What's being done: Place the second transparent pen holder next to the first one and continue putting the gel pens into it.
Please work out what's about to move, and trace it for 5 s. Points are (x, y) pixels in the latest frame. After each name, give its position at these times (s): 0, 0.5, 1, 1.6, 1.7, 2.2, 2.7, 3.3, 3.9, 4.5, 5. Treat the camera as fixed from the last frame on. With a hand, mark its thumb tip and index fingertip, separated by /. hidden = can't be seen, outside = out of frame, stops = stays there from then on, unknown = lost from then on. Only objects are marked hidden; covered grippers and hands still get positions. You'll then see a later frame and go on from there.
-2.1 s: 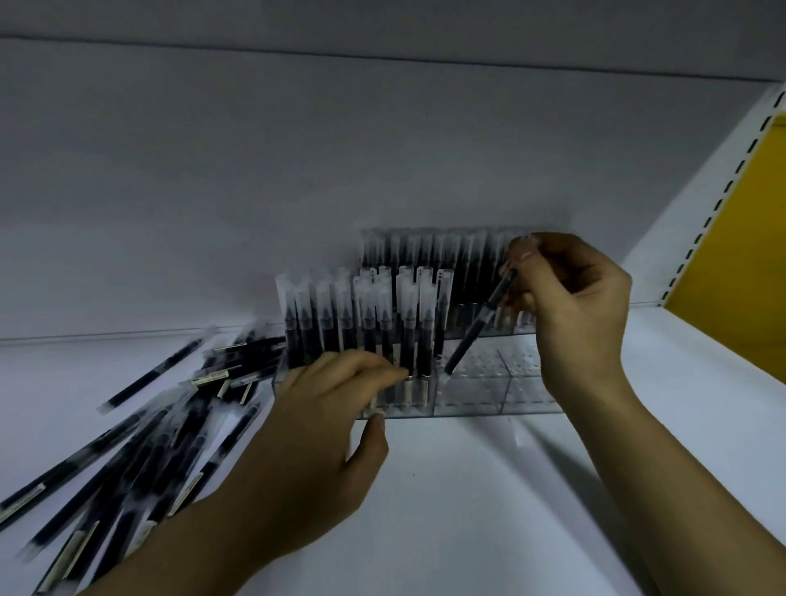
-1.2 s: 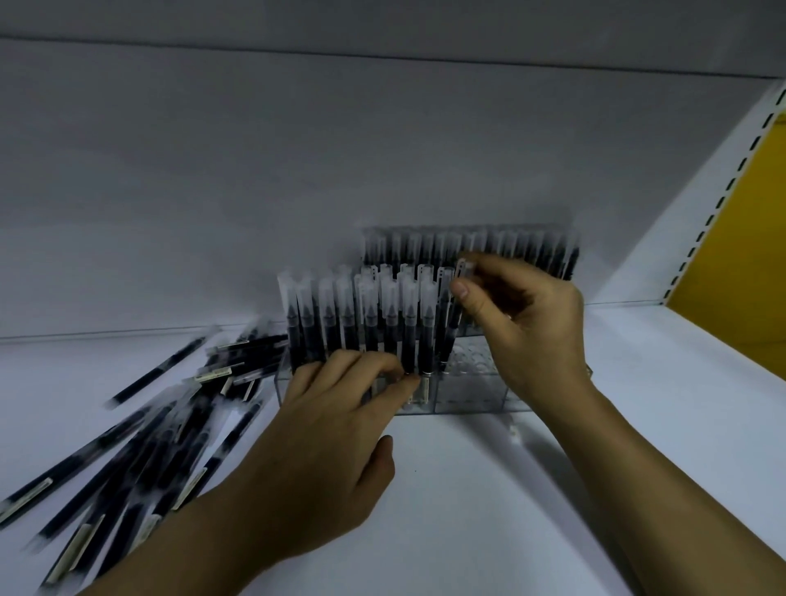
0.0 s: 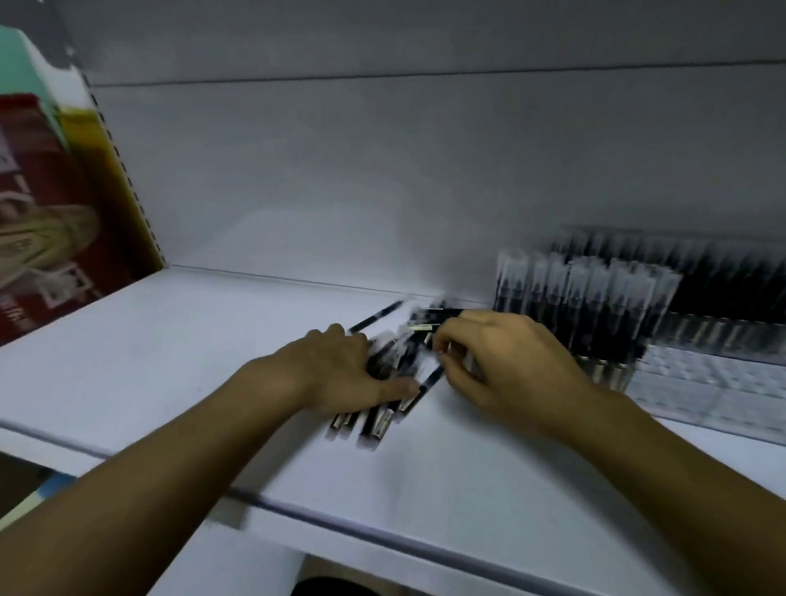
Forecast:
bunch of black gel pens: (375, 387) (365, 365) (328, 336) (449, 314) (499, 322) (591, 334) (567, 324) (546, 345) (551, 349) (563, 353) (573, 359)
black gel pen with clear cap: hidden hidden hidden (510, 279) (561, 294) (658, 281) (696, 291) (709, 295) (675, 318) (658, 325) hidden
left hand: (421, 383)/(365, 373) (386, 379)/(370, 355) (331, 339)/(325, 342) (481, 320)/(464, 335) (535, 328)/(510, 345) (625, 340)/(620, 351) (596, 331)/(596, 320) (575, 344)/(581, 344) (587, 350)/(588, 346) (605, 353)/(598, 352) (632, 370)/(620, 346)
right hand: (446, 355)/(437, 352) (454, 379)/(442, 377) (456, 381)/(449, 379) (603, 237)/(594, 221) (651, 213)/(625, 216) (729, 250)/(704, 222) (753, 231)/(729, 221) (755, 246)/(745, 237) (679, 291)/(690, 261) (661, 293)/(671, 271) (638, 302)/(637, 297)

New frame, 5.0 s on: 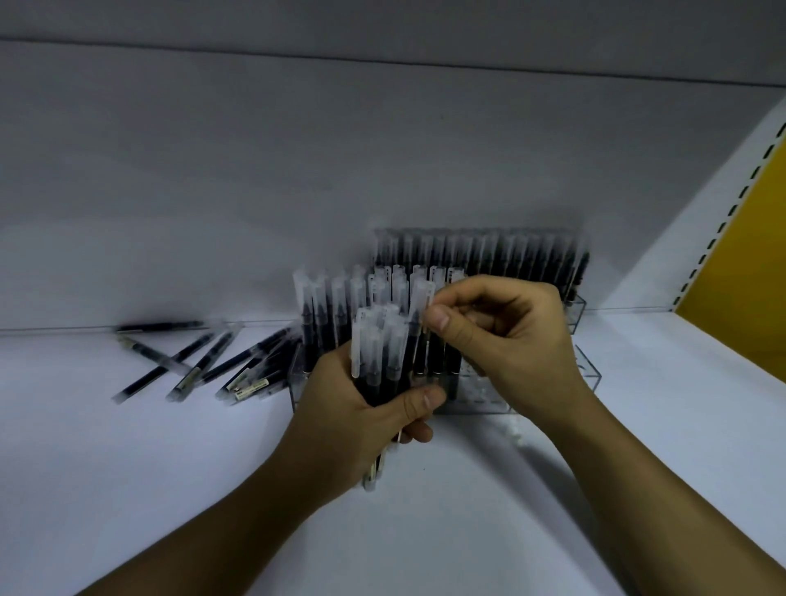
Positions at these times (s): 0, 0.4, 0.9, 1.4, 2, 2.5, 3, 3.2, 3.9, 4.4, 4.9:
black gel pen with clear cap: (415, 350) (458, 314) (525, 287) (500, 291) (469, 322) hidden hidden hidden hidden hidden hidden
black gel pen with clear cap: hidden hidden hidden hidden hidden (412, 360) (493, 308) (517, 292) (485, 309) (471, 327) hidden
left hand: (435, 390)/(424, 363) (428, 372)/(417, 377) (414, 380)/(405, 382) (409, 379)/(401, 406) (417, 374)/(412, 379) (422, 377)/(428, 364) (412, 362)/(417, 375) (418, 363)/(410, 387) (419, 371)/(406, 388) (410, 374)/(408, 387) (418, 382)/(423, 396)
right hand: (429, 317)/(430, 310) (477, 275)/(474, 274) (554, 250)/(543, 229) (520, 255)/(511, 231) (480, 288)/(477, 246) (426, 327)/(431, 317) (530, 268)/(514, 258) (560, 259)/(539, 243) (498, 267)/(486, 263) (484, 298)/(470, 266) (417, 330)/(420, 312)

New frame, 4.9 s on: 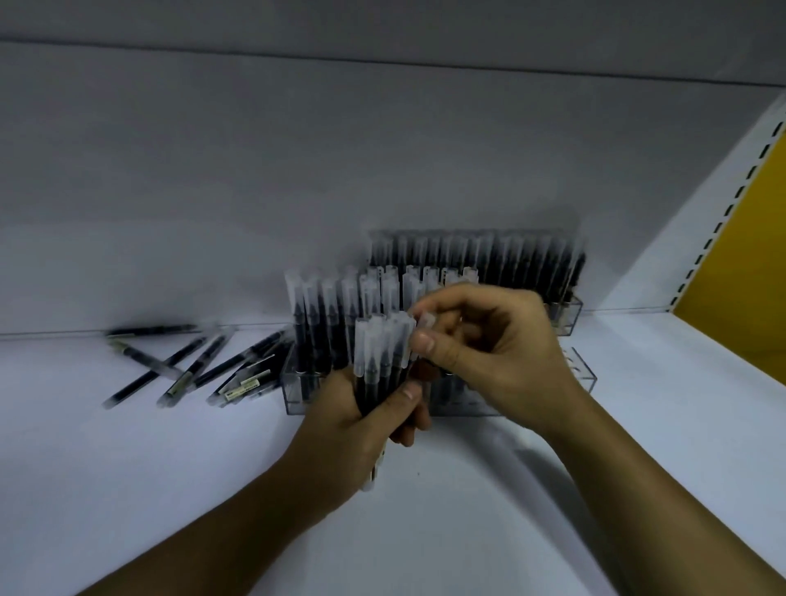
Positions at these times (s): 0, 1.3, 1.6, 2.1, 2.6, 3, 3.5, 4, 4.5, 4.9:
black gel pen with clear cap: (407, 375) (501, 305) (472, 331) (468, 343) hidden hidden hidden hidden hidden hidden
black gel pen with clear cap: hidden hidden hidden (404, 361) (440, 345) (497, 315) (534, 291) (511, 297) (488, 324) (484, 327)
left hand: (414, 386)/(420, 400) (402, 387)/(411, 390) (393, 389)/(410, 389) (414, 388)/(426, 388) (419, 386)/(436, 391) (422, 381)/(418, 403) (412, 380)/(425, 387) (400, 372)/(422, 350) (406, 399)/(430, 378) (414, 390)/(436, 373)
right hand: (413, 334)/(416, 316) (505, 257)/(517, 252) (461, 301)/(474, 268) (461, 294)/(472, 273) (460, 301)/(467, 299) (535, 245)/(518, 244) (563, 233)/(557, 243) (519, 252)/(526, 247) (479, 287)/(485, 279) (501, 268)/(508, 267)

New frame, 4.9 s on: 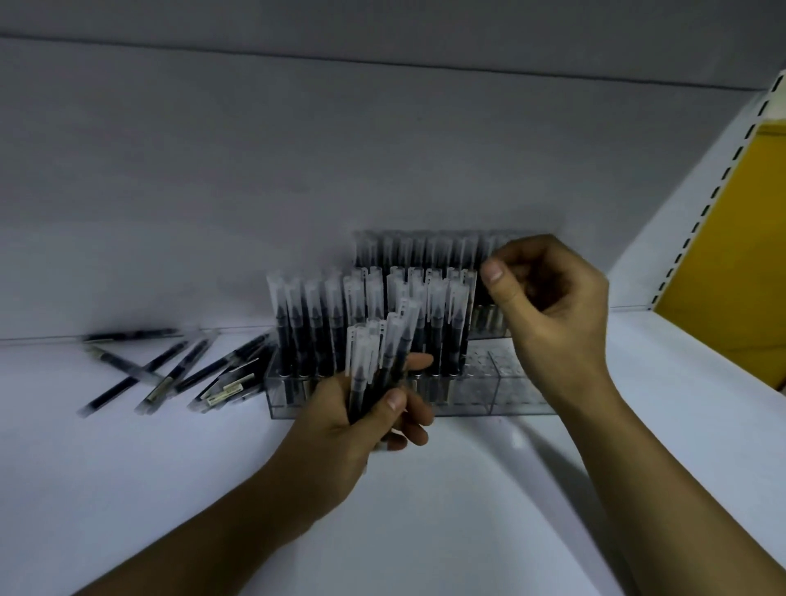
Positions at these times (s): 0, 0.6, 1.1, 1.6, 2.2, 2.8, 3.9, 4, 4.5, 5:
bunch of black gel pens: (372, 388) (368, 400) (360, 398) (360, 400) stops
black gel pen with clear cap: (393, 366) (406, 366) (492, 309) (497, 305) (475, 320) (468, 333) hidden hidden hidden hidden
black gel pen with clear cap: hidden hidden hidden hidden hidden hidden (524, 314) (528, 313) (498, 304) (472, 334)
left hand: (397, 391)/(419, 374) (398, 395)/(420, 384) (395, 386)/(417, 388) (392, 389)/(409, 407) (391, 386)/(410, 407) (396, 414)/(418, 411) (390, 402)/(406, 399) (394, 407)/(410, 403) (397, 404)/(413, 407) (383, 397)/(406, 403)
right hand: (483, 268)/(489, 267) (413, 338)/(418, 318) (516, 256)/(510, 248) (517, 251)/(510, 258) (476, 294)/(479, 259) (481, 292)/(473, 269) (565, 253)/(544, 217) (555, 251)/(558, 212) (512, 261)/(522, 235) (482, 303)/(478, 276)

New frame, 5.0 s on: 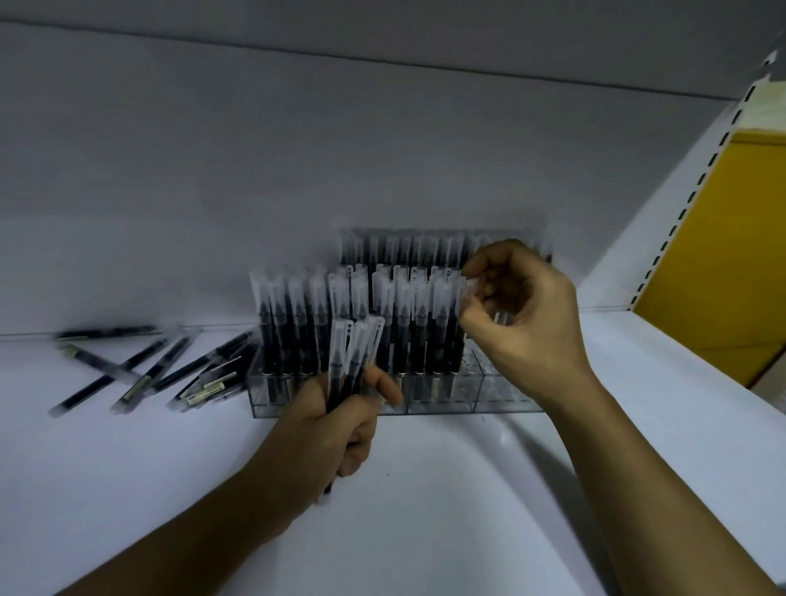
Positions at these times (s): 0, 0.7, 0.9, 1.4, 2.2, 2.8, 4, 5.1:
bunch of black gel pens: (344, 403) (342, 408) (344, 409) (344, 401) (357, 384) (368, 385) (370, 378) hidden
black gel pen with clear cap: hidden (370, 386) (375, 385) (473, 309) (509, 285) (478, 306) hidden hidden
black gel pen with clear cap: hidden hidden hidden hidden hidden hidden (383, 368) (508, 308)
left hand: (369, 395)/(392, 402) (380, 414)/(398, 424) (381, 409)/(404, 420) (384, 385)/(401, 404) (373, 387)/(394, 397) (381, 396)/(409, 395) (388, 394)/(400, 403) (378, 393)/(398, 405)
right hand: (467, 302)/(464, 275) (380, 349)/(388, 327) (386, 352)/(388, 329) (508, 258)/(491, 240) (536, 243)/(536, 225) (484, 271)/(483, 246) (392, 344)/(398, 317) (534, 263)/(528, 230)

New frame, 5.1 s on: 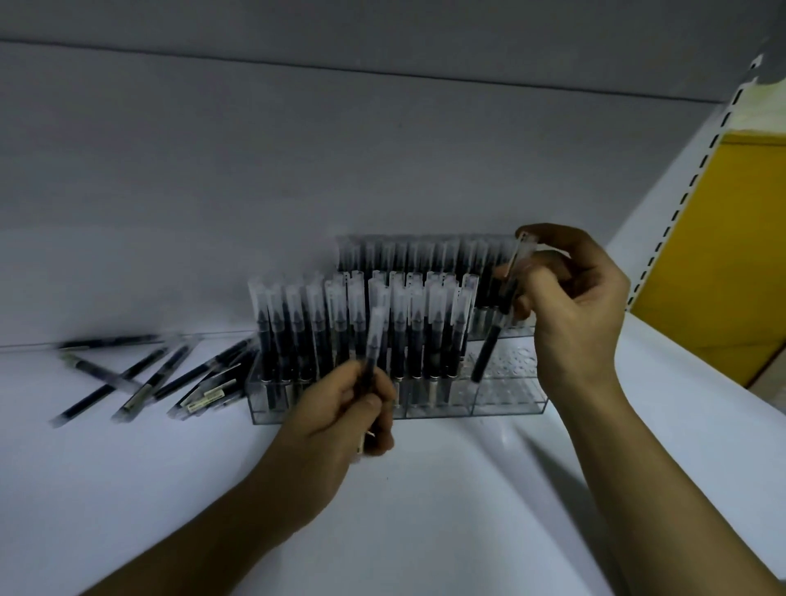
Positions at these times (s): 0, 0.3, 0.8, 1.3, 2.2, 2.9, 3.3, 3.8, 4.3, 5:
black gel pen with clear cap: (501, 312) (497, 304) (472, 325) (467, 338) hidden hidden hidden hidden hidden hidden
black gel pen with clear cap: (367, 381) (397, 396) (397, 393) (390, 390) (433, 349) (498, 308) (491, 315) (477, 333) (473, 343) hidden
left hand: (375, 398)/(395, 410) (404, 425)/(424, 398) (407, 425)/(403, 406) (403, 419)/(395, 403) (418, 445)/(421, 419) (428, 477)/(445, 428) (427, 478)/(445, 429) (425, 479)/(446, 429) (406, 489)/(430, 432) (97, 388)/(130, 342)
right hand: (526, 267)/(519, 234) (518, 257)/(526, 231) (476, 293)/(474, 265) (473, 303)/(470, 271) (449, 296)/(448, 293) (516, 254)/(515, 252) (499, 269)/(498, 262) (474, 299)/(465, 276) (473, 297)/(472, 264) (230, 391)/(227, 391)

